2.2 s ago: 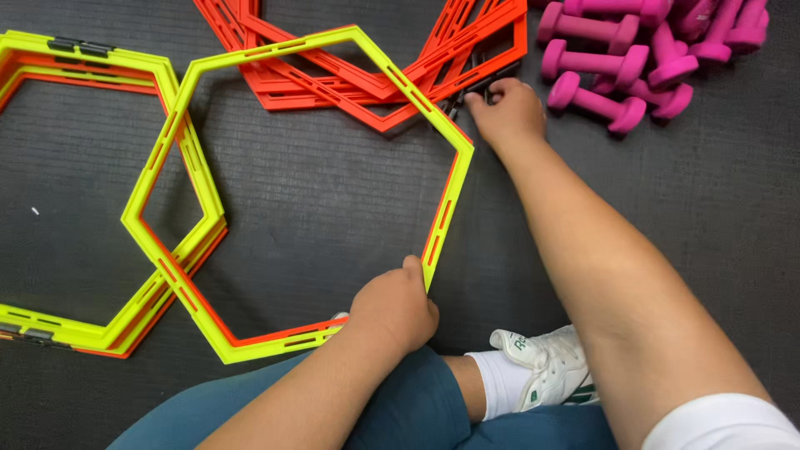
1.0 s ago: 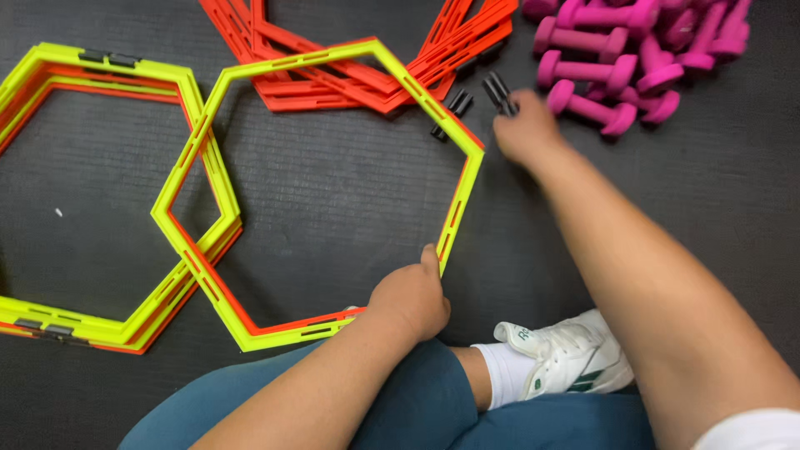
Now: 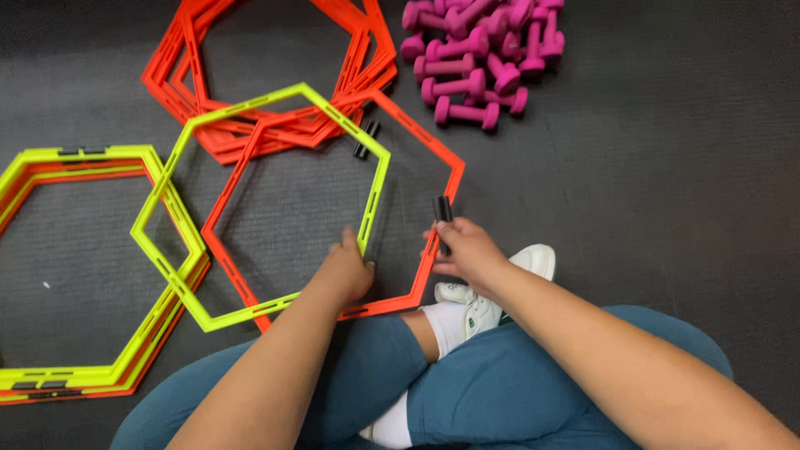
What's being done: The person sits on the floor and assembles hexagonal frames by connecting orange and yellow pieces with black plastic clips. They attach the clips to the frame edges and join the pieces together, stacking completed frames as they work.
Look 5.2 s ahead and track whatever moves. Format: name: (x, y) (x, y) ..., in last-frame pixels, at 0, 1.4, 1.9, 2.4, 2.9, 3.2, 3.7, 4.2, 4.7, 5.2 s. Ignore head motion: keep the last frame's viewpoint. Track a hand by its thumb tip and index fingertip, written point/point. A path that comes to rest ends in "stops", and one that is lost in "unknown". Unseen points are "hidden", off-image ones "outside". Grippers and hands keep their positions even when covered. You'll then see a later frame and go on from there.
yellow hexagonal frame: (260, 206) (281, 153) stops
orange hexagonal frame: (332, 206) (346, 191) (350, 195) (341, 202) (345, 202) (345, 201) (341, 201) (343, 196) (338, 202) (335, 193)
black plastic clip: (442, 225) (457, 212) (457, 214) (443, 228) (447, 236) (446, 240) (442, 241) (443, 227) (444, 235) (446, 236)
left hand: (371, 264)/(346, 233) (444, 246)/(439, 240) (452, 251)/(448, 249) (436, 239)/(441, 244) (440, 246)/(444, 250) (441, 249)/(445, 251) (438, 250)/(439, 254) (443, 237)/(447, 240) (443, 243)/(444, 248) (442, 243)/(443, 248)
right hand: (437, 221)/(432, 226) (450, 204)/(454, 201) (451, 205)/(451, 207) (434, 222)/(434, 224) (438, 209)/(433, 216) (438, 215)/(434, 213) (436, 217)/(432, 213) (442, 201)/(428, 195) (440, 214)/(430, 206) (436, 213)/(431, 208)

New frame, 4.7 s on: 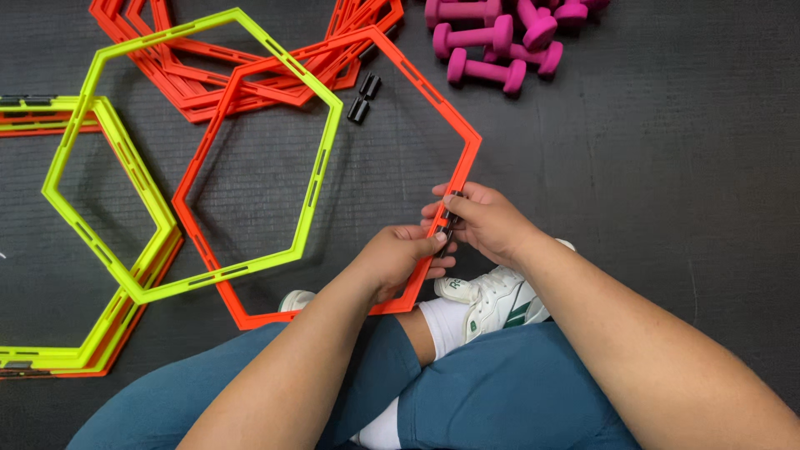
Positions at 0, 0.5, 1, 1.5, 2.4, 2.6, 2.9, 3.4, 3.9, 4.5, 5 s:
yellow hexagonal frame: (192, 155) (192, 155) (192, 155) (178, 154) (92, 131) stops
orange hexagonal frame: (326, 179) (323, 168) (326, 173) (328, 176) (330, 172) (339, 175) (334, 174) (332, 174) (334, 181) (329, 179) (343, 181)
black plastic clip: (449, 224) (452, 225) (450, 217) (449, 217) (494, 202) (476, 214) (473, 205) (469, 203) (461, 205) (458, 210) (466, 230)
left hand: (448, 235)/(448, 237) (446, 234)/(446, 236) (441, 224)/(448, 229) (341, 182)/(322, 192) (445, 230)/(448, 218) (451, 235)/(450, 223) (451, 230)/(449, 219) (450, 228)/(446, 215) (450, 230)/(458, 229) (454, 230)/(449, 228) (461, 241)/(457, 241)
right hand: (446, 199)/(434, 187) (441, 198)/(436, 191) (443, 193)/(487, 153) (445, 190)/(443, 192) (491, 168)/(489, 170) (468, 184)/(466, 178) (475, 186)/(478, 176) (465, 203)/(470, 185) (461, 183)/(467, 179) (455, 189)/(454, 184) (457, 183)/(453, 197)

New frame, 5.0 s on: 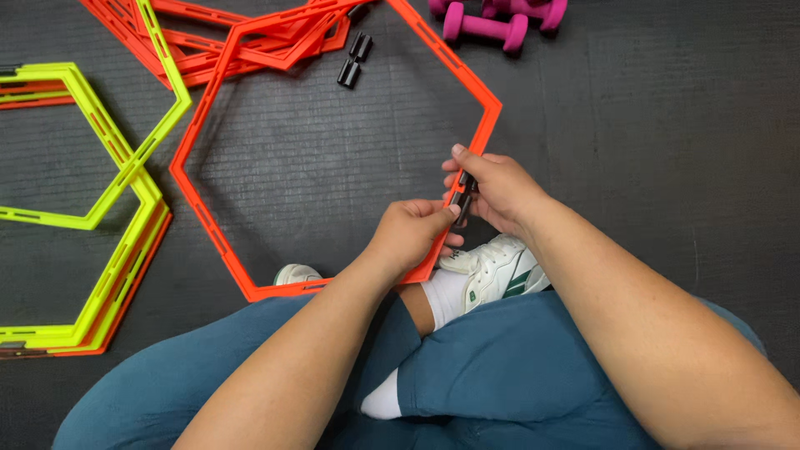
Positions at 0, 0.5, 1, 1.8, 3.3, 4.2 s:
orange hexagonal frame: (334, 148) (330, 144) (308, 116) (308, 120) (295, 127) (342, 102)
black plastic clip: (464, 196) (457, 203) (459, 207) (456, 200) (460, 213) (475, 195)
left hand: (459, 207)/(455, 209) (456, 206)/(464, 211) (459, 212)/(465, 214) (451, 195)/(462, 205) (457, 211)/(460, 210) (459, 229)/(463, 222)
right hand: (454, 147)/(450, 163) (446, 161)/(436, 166) (451, 172)/(436, 169) (444, 162)/(436, 163) (472, 130)/(464, 163) (504, 106)/(484, 143)

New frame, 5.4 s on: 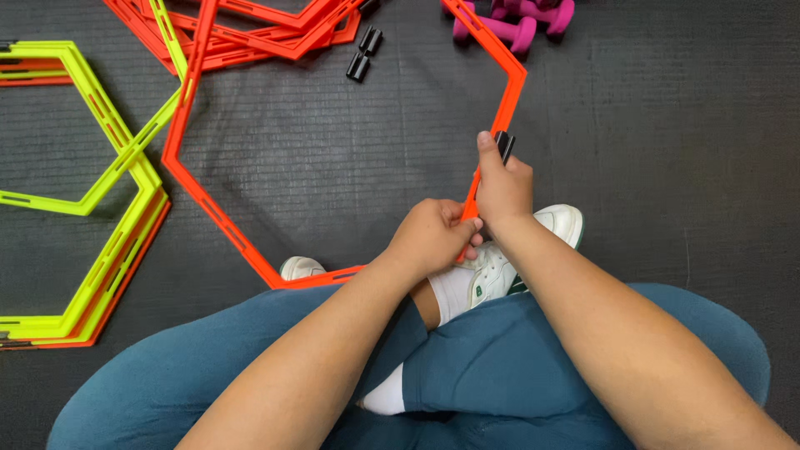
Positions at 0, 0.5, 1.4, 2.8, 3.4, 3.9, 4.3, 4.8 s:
yellow hexagonal frame: (55, 77) (55, 77) (55, 77) (55, 77) (55, 77) (6, 76) outside (333, 48)
orange hexagonal frame: (344, 115) (352, 129) (352, 128) (351, 122) (358, 131) (352, 128) (331, 149) (311, 156)
black plastic clip: (496, 162) (489, 164) (488, 164) (492, 143) (496, 142) (494, 145) (465, 167) (458, 191)
left hand: (483, 224)/(483, 222) (476, 217)/(476, 215) (477, 203)/(473, 185) (484, 193)/(473, 192) (213, 158)/(181, 147) (161, 161)/(150, 155) (169, 125)/(156, 112) (396, 202)/(394, 183)
right hand: (477, 134)/(472, 174) (506, 121)/(484, 145) (486, 119)/(481, 134) (482, 108)/(482, 96) (484, 110)/(487, 93) (479, 113)/(482, 97) (451, 149)/(474, 125) (508, 80)/(455, 95)

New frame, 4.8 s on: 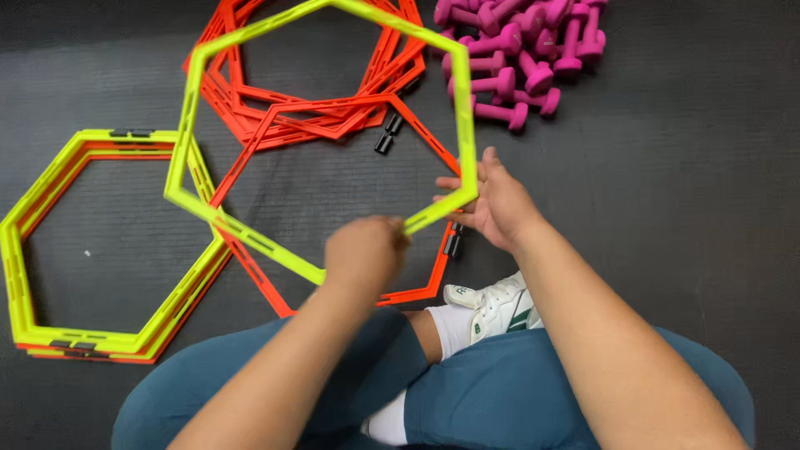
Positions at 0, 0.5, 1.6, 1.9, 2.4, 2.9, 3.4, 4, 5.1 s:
yellow hexagonal frame: (322, 138) (398, 90) (686, 63) (713, 105) (544, 183) (533, 190) (544, 196) (542, 170) (521, 169)
orange hexagonal frame: (340, 206) (340, 206) (342, 195) (343, 192) (339, 187) (344, 186) (346, 188) (354, 169) (347, 167)
black plastic clip: (455, 236) (455, 236) (450, 199) (453, 195) (453, 187) (457, 192) (460, 187) (453, 159) (451, 166)
left hand: (401, 243)/(401, 229) (476, 298)/(458, 287) (448, 217)/(449, 215) (452, 215)/(455, 213) (450, 207)/(452, 201) (469, 208)/(468, 200) (469, 206)/(466, 199) (461, 190)/(460, 179) (471, 198)/(474, 190)
right hand: (491, 150)/(454, 162) (538, 139)/(522, 132) outside (550, 188)/(570, 166) (459, 230)/(464, 233) (467, 209)/(462, 226) (473, 205)/(477, 222) (459, 188)/(459, 210) (482, 83)/(469, 130)

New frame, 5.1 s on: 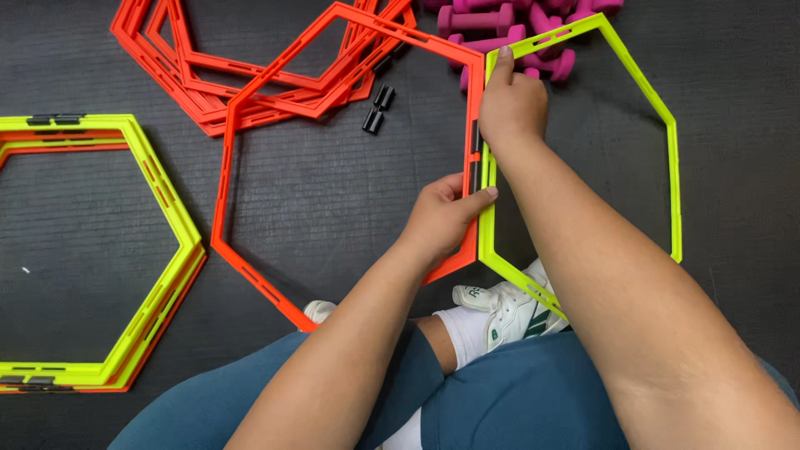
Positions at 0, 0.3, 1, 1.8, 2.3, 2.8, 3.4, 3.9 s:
yellow hexagonal frame: (580, 169) (575, 174) (584, 167) (584, 177) (575, 177) (577, 187) (594, 167) (601, 172)
orange hexagonal frame: (350, 165) (348, 166) (352, 162) (352, 158) (347, 164) (349, 165) (368, 152) (363, 154)
left hand: (495, 191)/(497, 181) (498, 190)/(501, 183) (502, 181)/(497, 171) (498, 189)/(499, 179) (495, 186)/(500, 181) (500, 193)/(503, 188) (509, 160)/(502, 140) (504, 160)/(496, 155)
right hand: (506, 47)/(487, 106) (497, 79)/(486, 137) (479, 139)/(468, 141) (507, 70)/(499, 117) (500, 77)/(486, 124) (477, 87)/(488, 129) (499, 112)/(490, 110) (493, 119)/(493, 118)

